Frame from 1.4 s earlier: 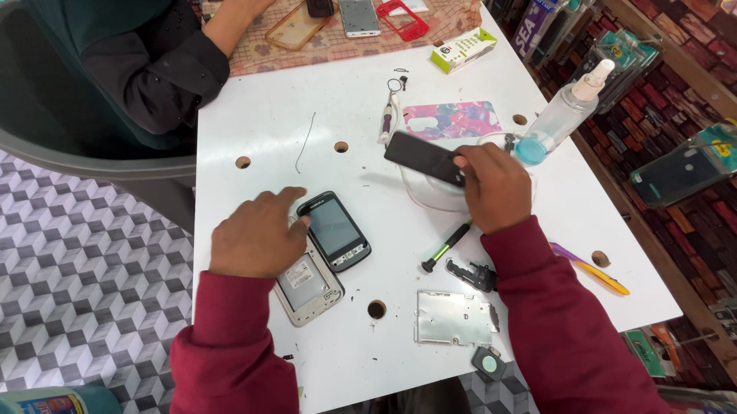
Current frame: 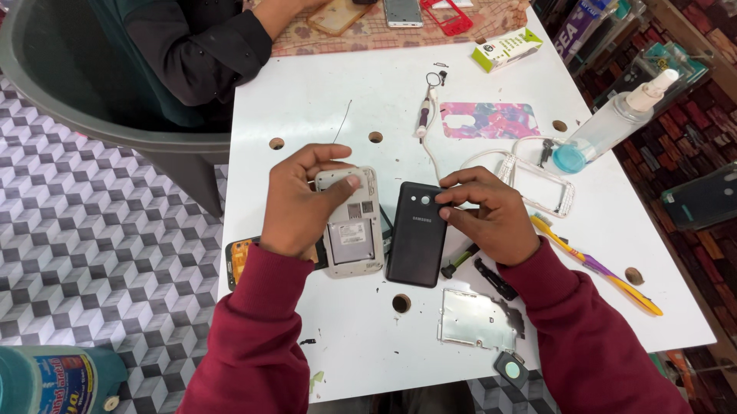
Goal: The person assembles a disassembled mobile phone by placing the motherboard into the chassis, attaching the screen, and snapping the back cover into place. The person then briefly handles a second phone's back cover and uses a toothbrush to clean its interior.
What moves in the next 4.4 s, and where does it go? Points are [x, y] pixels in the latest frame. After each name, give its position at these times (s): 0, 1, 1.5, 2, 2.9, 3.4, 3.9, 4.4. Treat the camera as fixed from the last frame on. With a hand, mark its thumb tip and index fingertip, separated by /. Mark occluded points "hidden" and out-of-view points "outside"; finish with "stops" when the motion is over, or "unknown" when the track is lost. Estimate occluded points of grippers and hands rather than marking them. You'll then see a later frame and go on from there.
black Samsung back cover: [417, 233] [411, 245] [415, 246] [420, 247] [441, 206] [441, 212] stops
white phone chassis: [349, 222] [408, 242] [413, 243] [416, 245] [436, 206] [441, 215] stops
left hand: [356, 181]/[349, 155] [416, 210]/[420, 172] [423, 219]/[424, 177] [426, 223]/[427, 181] [421, 231]/[421, 204] stops
right hand: [444, 213]/[437, 199] [436, 219]/[441, 210] [443, 224]/[432, 191] [449, 226]/[438, 196] [475, 195]/[475, 164] [475, 193]/[481, 175] stops

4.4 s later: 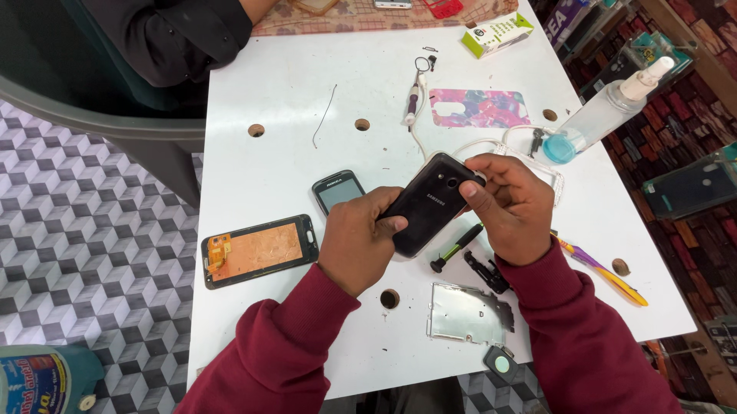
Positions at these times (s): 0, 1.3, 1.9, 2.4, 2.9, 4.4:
black Samsung back cover: [432, 205] [482, 186] [423, 221] [429, 184] [432, 172] [432, 172]
white phone chassis: [434, 208] [270, 135] [273, 151] [288, 150] [319, 144] [339, 133]
left hand: [407, 219]/[408, 198] [268, 150]/[253, 140] [304, 167]/[235, 130] [318, 171]/[271, 127] [323, 179]/[314, 149] [327, 177]/[319, 138]
right hand: [466, 186]/[469, 166] [526, 145]/[537, 131] [449, 185]/[457, 163] [433, 233]/[419, 209] [496, 211]/[491, 200] [533, 233]/[514, 212]

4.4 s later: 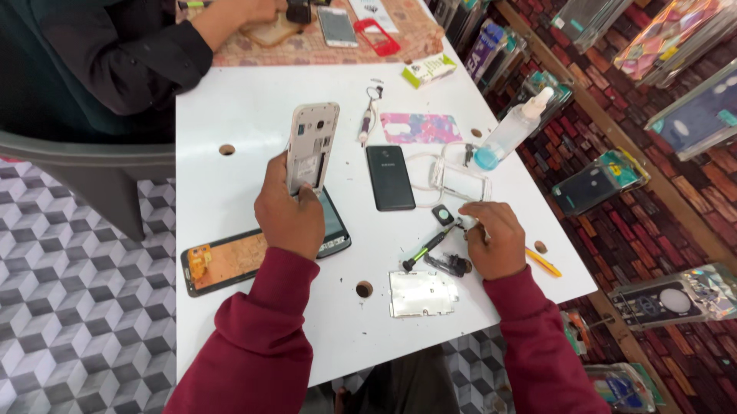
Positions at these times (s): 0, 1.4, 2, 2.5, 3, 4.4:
white phone chassis: [311, 149] [334, 164] [336, 165] [338, 168] [321, 167] [411, 230]
yellow and purple toothbrush: [539, 260] [539, 260] [539, 260] [515, 247] [519, 238] [467, 247]
green and black screwdriver: [428, 246] [493, 211] [495, 210] [462, 203] stops
left hand: [302, 188]/[293, 153] [318, 198]/[314, 163] [319, 199]/[316, 166] [318, 201]/[318, 169] [327, 184]/[318, 172] [396, 246]/[405, 228]
right hand: [480, 228]/[464, 210] [492, 219]/[494, 208] [505, 220]/[507, 202] [493, 227]/[493, 216] [500, 224]/[502, 218] [459, 256]/[439, 247]

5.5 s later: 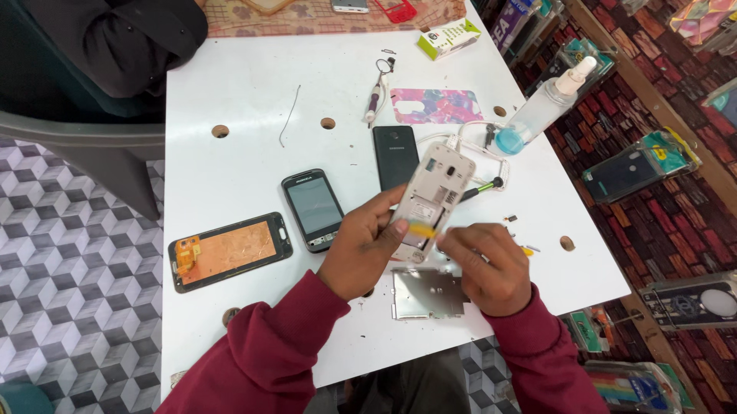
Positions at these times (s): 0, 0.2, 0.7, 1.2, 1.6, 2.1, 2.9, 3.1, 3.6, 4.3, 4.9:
white phone chassis: [431, 202] [423, 199] [416, 208] [423, 210] [418, 208] [422, 216] [387, 208] [393, 209] [395, 218] [396, 207] [396, 205]
yellow and purple toothbrush: [472, 240] [455, 221] [464, 216] [460, 223] [471, 225] [446, 240] [526, 195] [527, 192] [538, 197] stops
tiny gray phone button strip: [533, 248] [533, 248] [533, 248] [533, 248] [533, 248] [533, 248] [533, 248] [533, 248] [532, 233] [485, 219] [434, 203]
left hand: [407, 221]/[416, 186] [403, 229]/[408, 184] [389, 227]/[398, 205] [398, 225]/[403, 200] [397, 224]/[400, 197] [403, 229]/[404, 194] [373, 194]/[396, 188] [379, 196]/[403, 192] [380, 199]/[399, 196] [369, 195]/[385, 182] [369, 193]/[381, 179]
right hand: [467, 245]/[442, 232] [463, 238]/[446, 220] [458, 239]/[443, 225] [458, 234]/[454, 232] [458, 241]/[440, 228] [452, 246]/[440, 232] [509, 195]/[512, 183] [510, 189]/[512, 172] [538, 245]/[532, 234] [486, 215]/[470, 210] [443, 205]/[454, 189]

